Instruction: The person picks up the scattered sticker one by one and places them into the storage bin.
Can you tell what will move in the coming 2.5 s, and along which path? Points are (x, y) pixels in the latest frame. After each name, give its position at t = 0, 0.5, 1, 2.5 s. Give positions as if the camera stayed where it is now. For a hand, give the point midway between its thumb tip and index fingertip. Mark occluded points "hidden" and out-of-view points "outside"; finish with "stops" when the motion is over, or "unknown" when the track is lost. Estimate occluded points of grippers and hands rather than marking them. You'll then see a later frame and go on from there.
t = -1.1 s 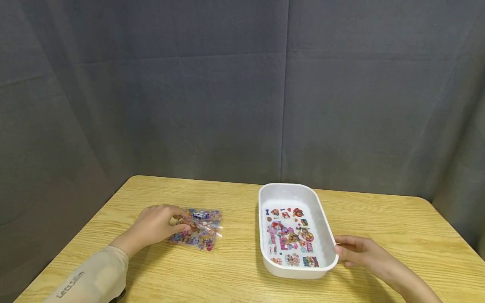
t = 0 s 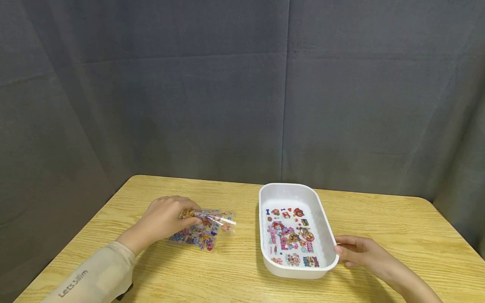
clear cartoon sticker sheet: (209, 219) (213, 215) (222, 210) (246, 206)
left hand: (204, 213) (207, 209) (216, 204) (238, 200)

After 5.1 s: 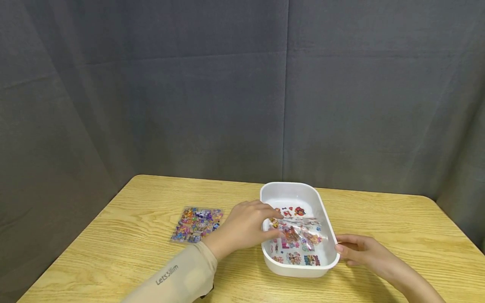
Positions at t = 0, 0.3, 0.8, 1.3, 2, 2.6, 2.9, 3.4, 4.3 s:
clear cartoon sticker sheet: (297, 230) (294, 239) (291, 234) stops
left hand: (282, 222) (281, 223) (280, 222) (276, 219) (257, 210) (242, 210) (236, 211) (225, 214) (208, 218)

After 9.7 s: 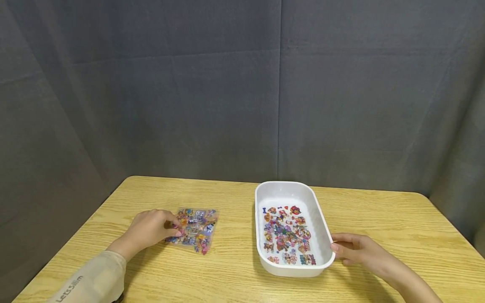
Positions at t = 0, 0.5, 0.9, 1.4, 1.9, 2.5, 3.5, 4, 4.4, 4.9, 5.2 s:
clear cartoon sticker sheet: (193, 229) (195, 228) (197, 225) (200, 222) (207, 219) (219, 212) (239, 206) (245, 203) (254, 203) (267, 207) (275, 211)
left hand: (186, 227) (188, 223) (190, 219) (192, 215) (198, 212) (209, 206) (227, 202) (234, 198) (240, 200) (251, 201) (257, 203)

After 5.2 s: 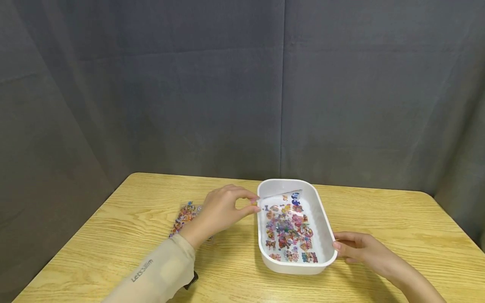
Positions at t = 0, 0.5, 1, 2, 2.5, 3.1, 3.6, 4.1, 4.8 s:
clear cartoon sticker sheet: (277, 209) (287, 216) (291, 221) (293, 229) (290, 234) stops
left hand: (259, 201) (268, 205) (272, 210) (274, 215) (275, 216) (270, 214) (264, 211) (254, 210) (240, 209)

